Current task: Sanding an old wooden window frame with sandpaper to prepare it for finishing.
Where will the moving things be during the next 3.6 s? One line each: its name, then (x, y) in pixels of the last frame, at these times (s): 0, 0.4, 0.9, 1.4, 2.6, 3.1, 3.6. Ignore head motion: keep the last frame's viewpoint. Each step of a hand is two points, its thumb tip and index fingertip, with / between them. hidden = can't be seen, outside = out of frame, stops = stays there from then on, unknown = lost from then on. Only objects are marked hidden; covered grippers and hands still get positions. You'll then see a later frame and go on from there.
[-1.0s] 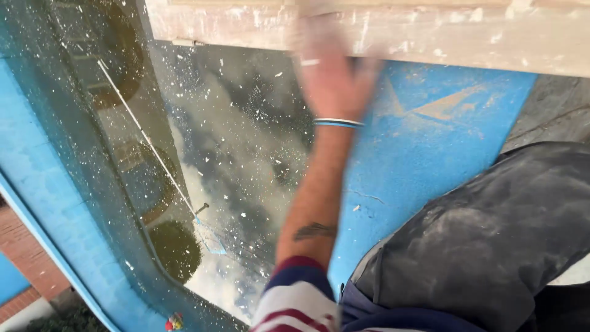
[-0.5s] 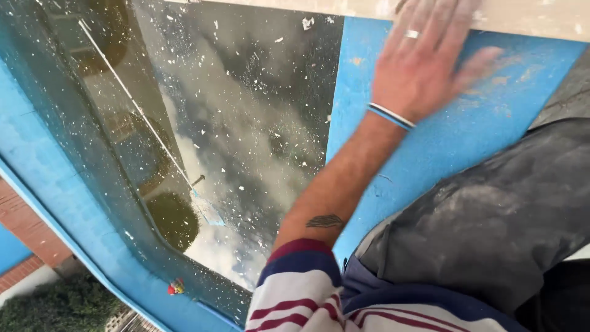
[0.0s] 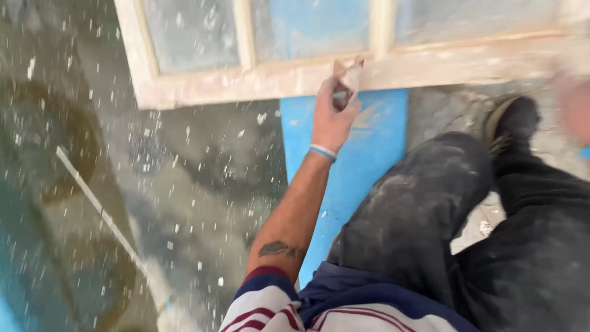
dusty red sandpaper sheet: (348, 77) outside outside outside outside outside outside
left hand: (355, 107)/(341, 76) outside outside outside outside outside outside
right hand: (541, 89)/(578, 49) outside outside outside outside outside outside

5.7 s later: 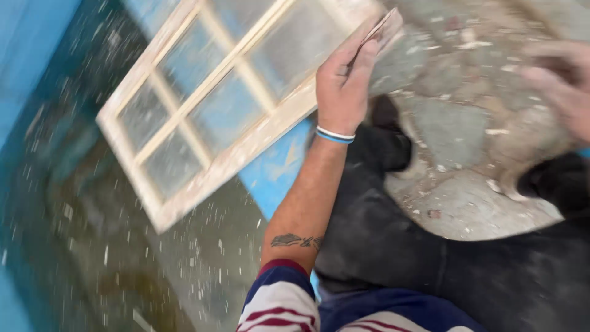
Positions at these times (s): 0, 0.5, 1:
dusty red sandpaper sheet: (382, 33) (234, 133) (199, 147)
left hand: (371, 59)/(372, 37) (240, 147)/(237, 132) (220, 155)/(214, 138)

